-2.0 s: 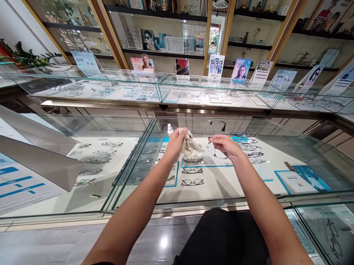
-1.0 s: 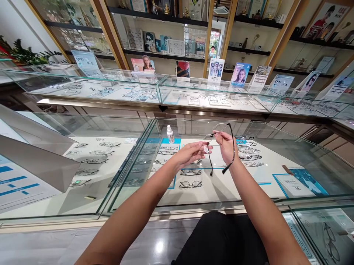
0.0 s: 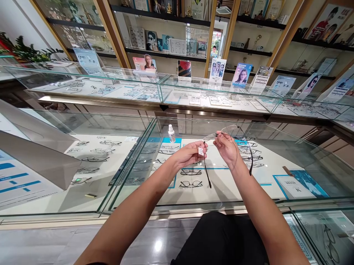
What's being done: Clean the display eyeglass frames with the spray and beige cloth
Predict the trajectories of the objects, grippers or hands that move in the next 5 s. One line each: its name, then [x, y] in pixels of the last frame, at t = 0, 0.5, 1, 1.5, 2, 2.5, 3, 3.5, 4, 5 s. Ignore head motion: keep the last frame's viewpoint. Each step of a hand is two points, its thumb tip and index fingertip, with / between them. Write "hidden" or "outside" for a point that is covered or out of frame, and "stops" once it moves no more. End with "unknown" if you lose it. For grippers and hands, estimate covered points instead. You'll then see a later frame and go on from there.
black thin-rimmed eyeglasses: [220, 143] [217, 141] [209, 133] [206, 132] [242, 116] hidden hidden hidden hidden [205, 123]
left hand: [207, 151]/[206, 147] [203, 140]/[203, 143] [195, 133]/[194, 136] [190, 131]/[190, 132] [185, 100]/[193, 93] unknown
right hand: [219, 135]/[217, 135] [217, 137]/[216, 134] [227, 127]/[222, 129] [223, 130]/[221, 131] [315, 116]/[290, 116] unknown

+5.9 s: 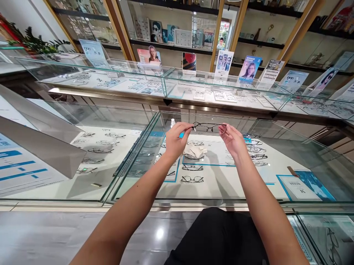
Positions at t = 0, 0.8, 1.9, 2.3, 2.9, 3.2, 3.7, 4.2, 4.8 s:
black thin-rimmed eyeglasses: [207, 127] [206, 130] [204, 129] [205, 129] [203, 128] [202, 128] [202, 128] [200, 129] [204, 143]
left hand: [191, 129]/[194, 127] [194, 128]/[194, 130] [191, 126]/[190, 125] [191, 126]/[192, 124] [188, 125]/[188, 122] [187, 125]/[187, 121] [186, 124]/[186, 122] [187, 124]/[186, 121] [198, 133]/[197, 132]
right hand: [227, 125]/[224, 124] [223, 128]/[222, 128] [224, 128]/[223, 127] [224, 128]/[225, 127] [222, 129]/[223, 128] [221, 129]/[222, 129] [220, 130]/[221, 129] [218, 131]/[218, 130] [209, 140]/[207, 141]

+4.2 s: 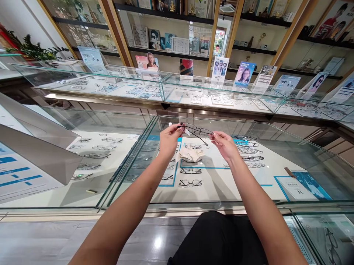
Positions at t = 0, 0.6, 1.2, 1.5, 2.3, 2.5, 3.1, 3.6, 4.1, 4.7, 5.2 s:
black thin-rimmed eyeglasses: [197, 132] [201, 146] [203, 147] [202, 147] [205, 138] [202, 137] [202, 139] [200, 138] [206, 149] [202, 153] [202, 153]
left hand: [184, 128]/[184, 125] [195, 136]/[194, 135] [197, 138]/[196, 136] [197, 138]/[196, 137] [205, 143]/[204, 145] [205, 143]/[203, 146] [204, 141]/[201, 144] [203, 140]/[200, 143] [207, 147]/[203, 152] [203, 153]/[199, 156] [204, 152]/[199, 155]
right hand: [215, 134]/[214, 133] [206, 143]/[204, 144] [205, 148]/[205, 150] [204, 150]/[204, 151] [205, 142]/[205, 143] [204, 143]/[203, 144] [203, 144]/[202, 142] [203, 142]/[204, 142] [211, 136]/[209, 132] [208, 141]/[205, 136] [209, 141]/[206, 136]

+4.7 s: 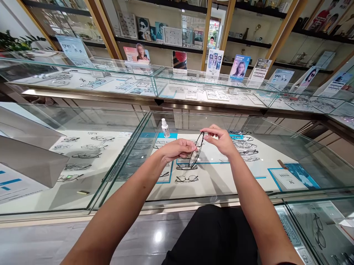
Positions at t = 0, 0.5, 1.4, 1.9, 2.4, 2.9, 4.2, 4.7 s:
black thin-rimmed eyeglasses: [197, 149] [196, 149] [202, 155] [207, 157] [210, 151] [210, 148] [254, 169] [251, 163]
left hand: [197, 149]/[193, 152] [198, 148]/[194, 151] [207, 151]/[202, 152] [209, 153]/[206, 155] [206, 149]/[202, 152] [204, 147]/[197, 151] [251, 158]/[248, 158] [245, 150]/[244, 150]
right hand: [203, 137]/[199, 131] [203, 136]/[200, 132] [239, 161]/[236, 159] [234, 160]/[234, 158] [231, 170]/[231, 170] [231, 189]/[231, 176] [221, 193]/[223, 188] [221, 191]/[224, 188]

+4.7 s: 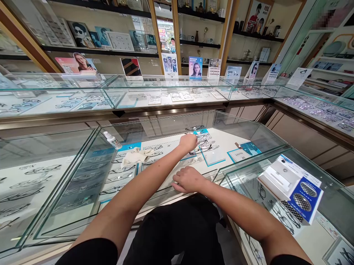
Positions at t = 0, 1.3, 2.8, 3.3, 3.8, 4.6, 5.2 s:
left hand: [196, 143]/[196, 144] [131, 139]/[135, 141] [135, 141]/[138, 142] [125, 137]/[128, 137] [129, 139]/[132, 140] [136, 141]/[139, 141] [137, 142]/[140, 143]
right hand: [172, 185]/[178, 181] [142, 133]/[147, 145] [149, 141]/[153, 142] [152, 139]/[155, 144] [136, 148]/[135, 137] [140, 144]/[140, 135] [137, 145]/[137, 143]

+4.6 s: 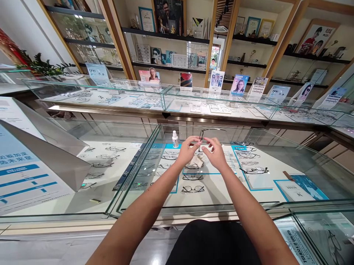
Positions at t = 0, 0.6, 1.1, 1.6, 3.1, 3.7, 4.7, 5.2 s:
round dark-rimmed eyeglasses: [203, 138] [205, 138] [210, 139] [217, 138] [212, 139] [208, 142] [201, 148] [211, 142]
beige cleaning cloth: [195, 161] [195, 161] [195, 161] [195, 161] [195, 161] [194, 151] [191, 157] [194, 158]
small white spray bottle: [175, 139] [175, 139] [174, 138] [188, 138] [185, 141] [184, 143] [193, 145] [194, 147]
left hand: [202, 143]/[202, 144] [203, 144]/[203, 145] [181, 135]/[169, 129] [195, 137]/[193, 141] [184, 129]/[186, 145] [184, 129]/[186, 145] [196, 137]/[195, 144] [200, 141]/[197, 147]
right hand: [203, 147]/[203, 138] [201, 147]/[200, 145] [206, 143]/[203, 145] [216, 138]/[213, 139] [210, 141]/[207, 143] [207, 144]/[203, 146] [200, 149]/[197, 153] [208, 142]/[204, 144]

